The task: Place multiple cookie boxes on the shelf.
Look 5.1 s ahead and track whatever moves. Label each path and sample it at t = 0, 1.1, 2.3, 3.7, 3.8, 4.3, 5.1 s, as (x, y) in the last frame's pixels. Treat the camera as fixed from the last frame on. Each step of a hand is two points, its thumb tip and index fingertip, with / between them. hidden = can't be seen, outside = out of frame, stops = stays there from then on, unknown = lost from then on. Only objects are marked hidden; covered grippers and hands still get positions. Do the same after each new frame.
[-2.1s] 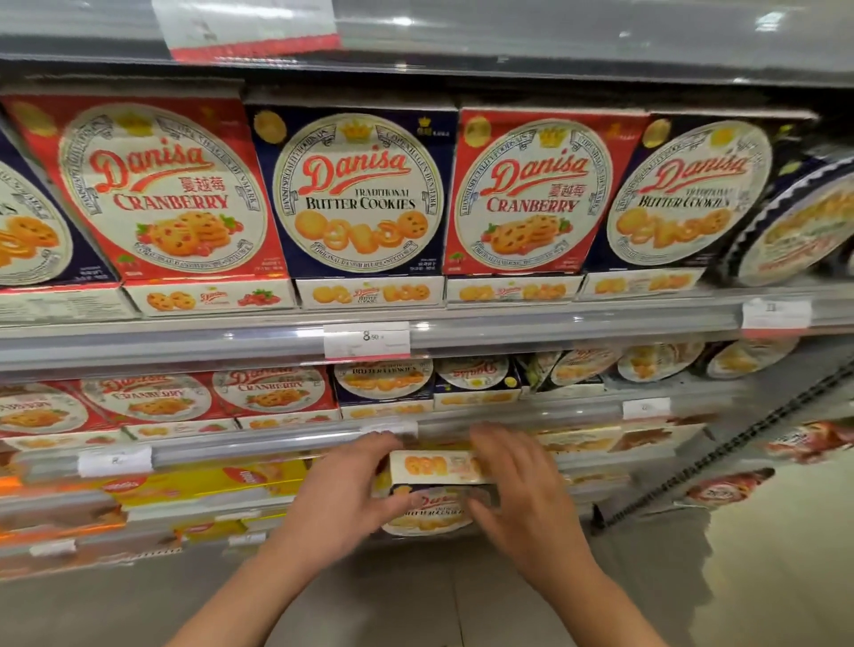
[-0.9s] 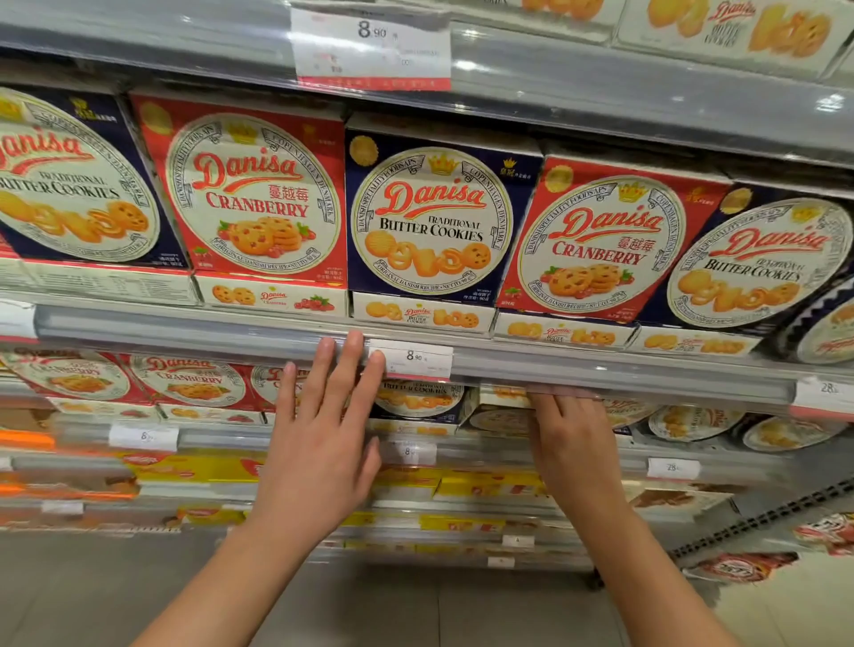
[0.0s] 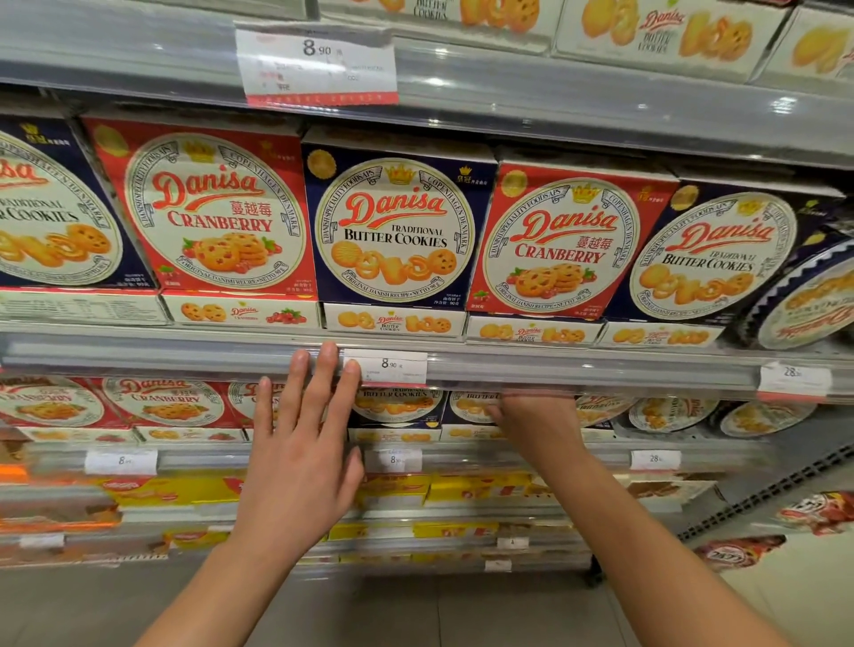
red Danisa cranberry cookies box: (563, 244) (545, 248) (406, 422) (315, 391) (314, 390) (216, 409) outside
navy Danisa butter cookies box: (53, 207) (53, 207) (53, 207) outside outside (64, 452) (90, 433)
left hand: (353, 450)/(343, 365) (346, 446)/(346, 367) (216, 388)/(205, 324) outside outside (38, 517)/(22, 452) (62, 463)/(49, 428)
right hand: (509, 423)/(520, 428) (568, 245)/(595, 174) (438, 423)/(453, 367) (307, 371)/(336, 325) (307, 367)/(334, 325) (221, 390)/(208, 339) outside

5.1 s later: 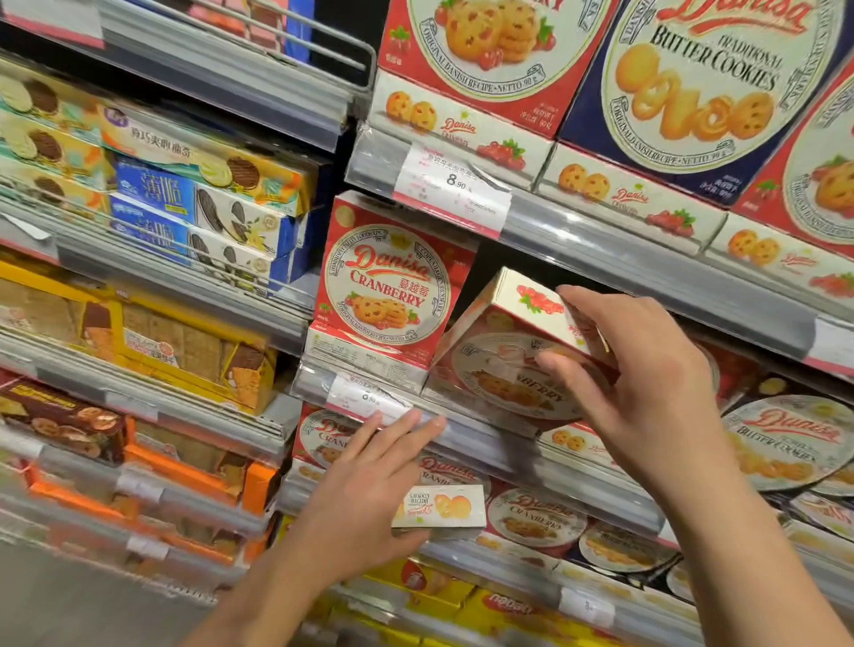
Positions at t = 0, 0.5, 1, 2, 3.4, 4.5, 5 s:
red Danisa cranberry cookies box: (514, 358) (507, 347) (507, 332) (537, 347) stops
navy Danisa butter cookies box: (438, 510) (438, 509) (439, 515) (635, 610) outside outside outside
left hand: (431, 536)/(414, 495) (431, 532)/(414, 495) (434, 538)/(409, 504) (617, 615)/(595, 549) (666, 599)/(691, 540) (672, 600)/(696, 542) (709, 579)/(712, 543)
right hand: (547, 352)/(565, 297) (540, 358)/(543, 297) (521, 357)/(546, 276) (664, 617)/(652, 555) outside outside outside

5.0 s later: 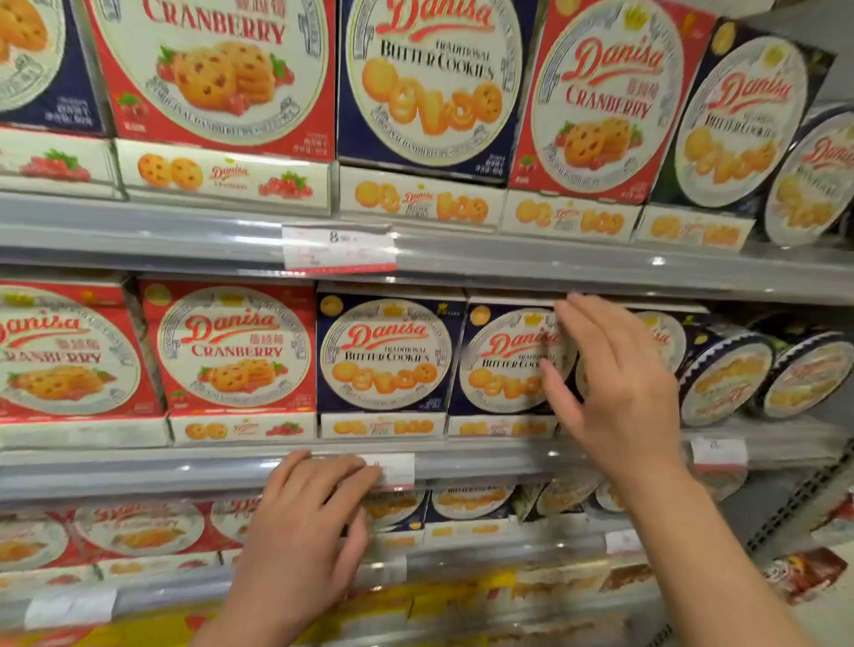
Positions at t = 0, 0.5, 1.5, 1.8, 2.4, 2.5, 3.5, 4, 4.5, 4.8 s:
red Danisa cranberry cookies box: (603, 100) (603, 100) (597, 109) (604, 110) (651, 136) (648, 159) (266, 309) (276, 297) (295, 303) (275, 294)
navy Danisa butter cookies box: (40, 60) (40, 60) (40, 60) (40, 60) (40, 60) (40, 60) (40, 60) outside outside outside
left hand: (361, 511)/(375, 473) (365, 323)/(365, 248) (358, 323)/(365, 257) stops
right hand: (551, 357)/(568, 303) (624, 180)/(648, 117) (613, 81)/outside (621, 75)/outside (685, 92)/outside (689, 115)/(710, 15) (261, 226)/(285, 181) (278, 221)/(301, 173) (320, 245)/(310, 192) (294, 238)/(295, 184)

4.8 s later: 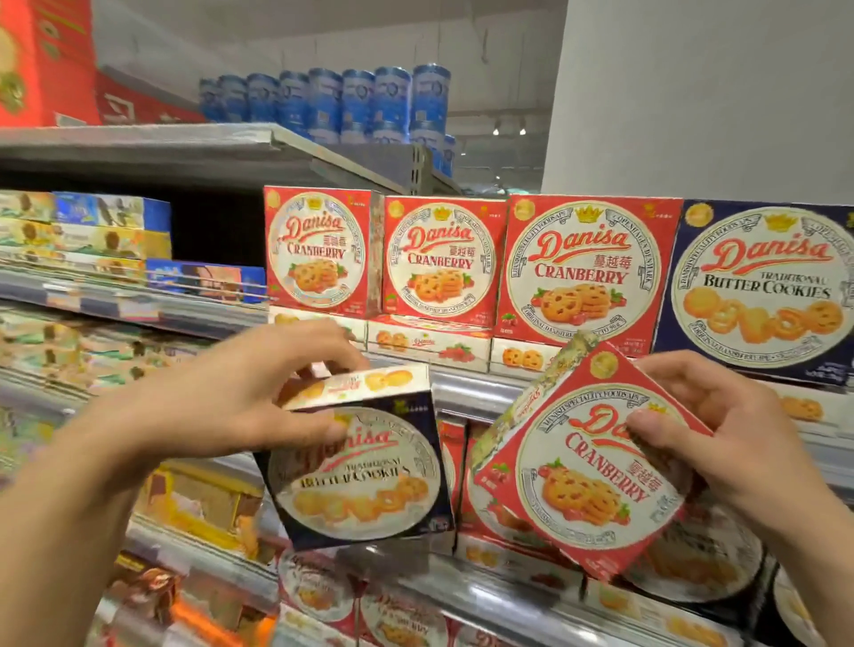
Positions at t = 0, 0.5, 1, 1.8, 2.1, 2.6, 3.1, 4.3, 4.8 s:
red Danisa cranberry cookies box: (590, 460) (521, 337) (439, 266) (451, 261) (447, 260) (448, 260) (439, 263) stops
navy Danisa butter cookies box: (358, 460) (389, 473) (376, 493) (367, 500) (368, 496) (376, 500) (374, 499) (389, 503) (624, 549)
left hand: (354, 425)/(374, 378) (368, 461)/(386, 415) (345, 484)/(364, 448) (340, 490)/(351, 454) (344, 490)/(356, 450) (352, 493)/(365, 457) (357, 493)/(365, 458) (379, 501)/(387, 451) unknown
right hand: (635, 428)/(629, 381) (513, 290)/(526, 243) (377, 214)/(405, 183) (398, 214)/(418, 186) (401, 213)/(417, 183) (407, 249)/(422, 176) (453, 224)/(469, 169) (553, 246)/(550, 215) (721, 507)/(632, 417)

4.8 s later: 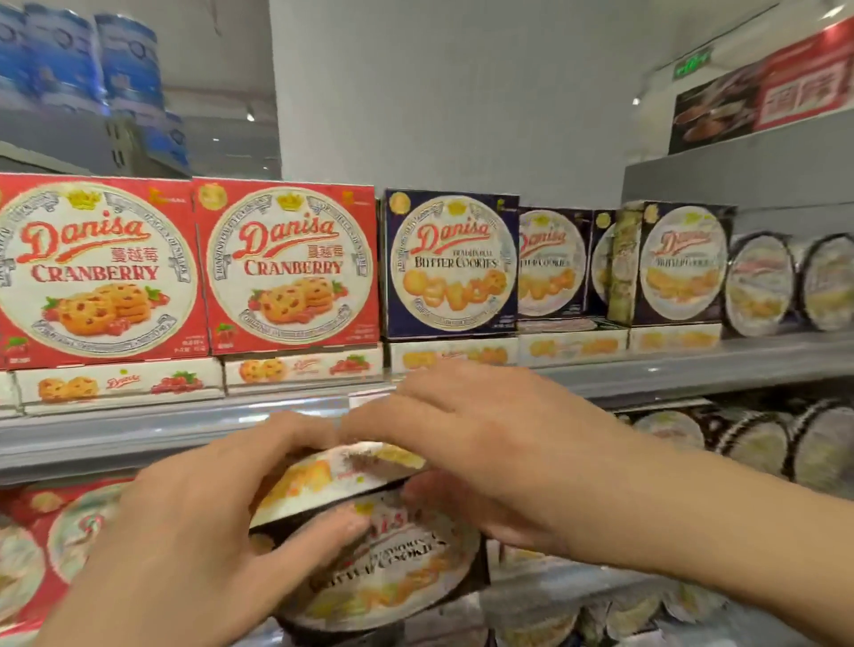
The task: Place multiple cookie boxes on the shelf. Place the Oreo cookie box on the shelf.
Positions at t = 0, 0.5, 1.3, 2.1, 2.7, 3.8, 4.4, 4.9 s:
navy Danisa butter cookies box: (374, 540) (620, 464) (628, 273) (586, 266) (584, 267) hidden (543, 269) hidden
right hand: (437, 468)/(344, 415) (611, 450)/(579, 399) (629, 230)/(614, 193) (577, 273)/(576, 186) (570, 274)/(573, 187) outside/(420, 638) outside/(380, 623) outside

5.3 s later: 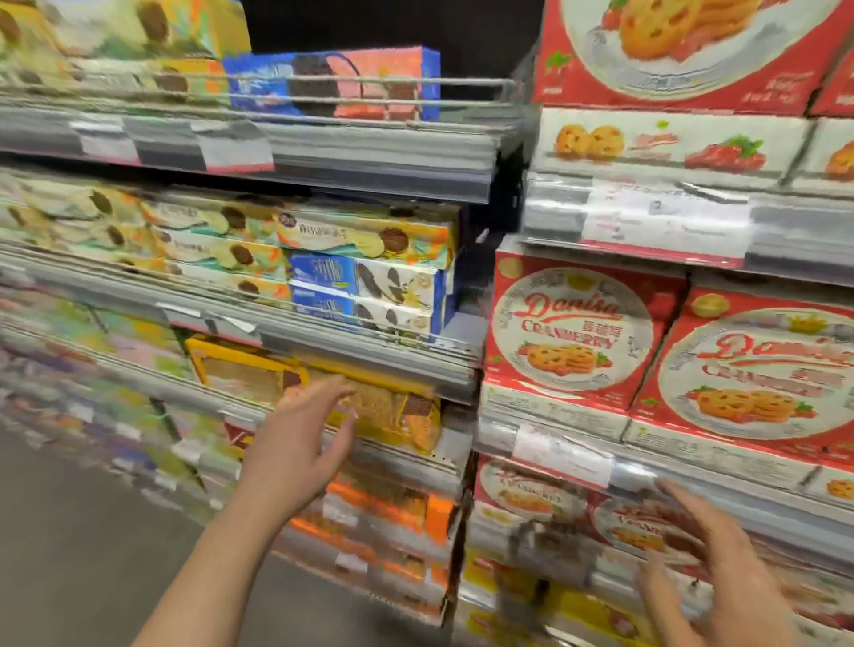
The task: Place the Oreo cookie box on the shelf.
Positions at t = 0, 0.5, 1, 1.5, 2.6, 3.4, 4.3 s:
yellow sandwich cookie box: (363, 236) (363, 236) (350, 236) (343, 253) (200, 161) (178, 147) outside
blue and white Oreo box: hidden hidden outside outside outside outside (28, 114)
left hand: (353, 423)/(356, 397) (290, 343)/(301, 309) (281, 338)/(298, 308) (284, 347)/(301, 311) outside outside outside/(14, 69)
right hand: (640, 556)/(652, 481) (385, 300)/(410, 252) (388, 278)/(421, 224) (375, 298)/(403, 240) (188, 234)/(264, 190) (176, 226)/(239, 170) outside

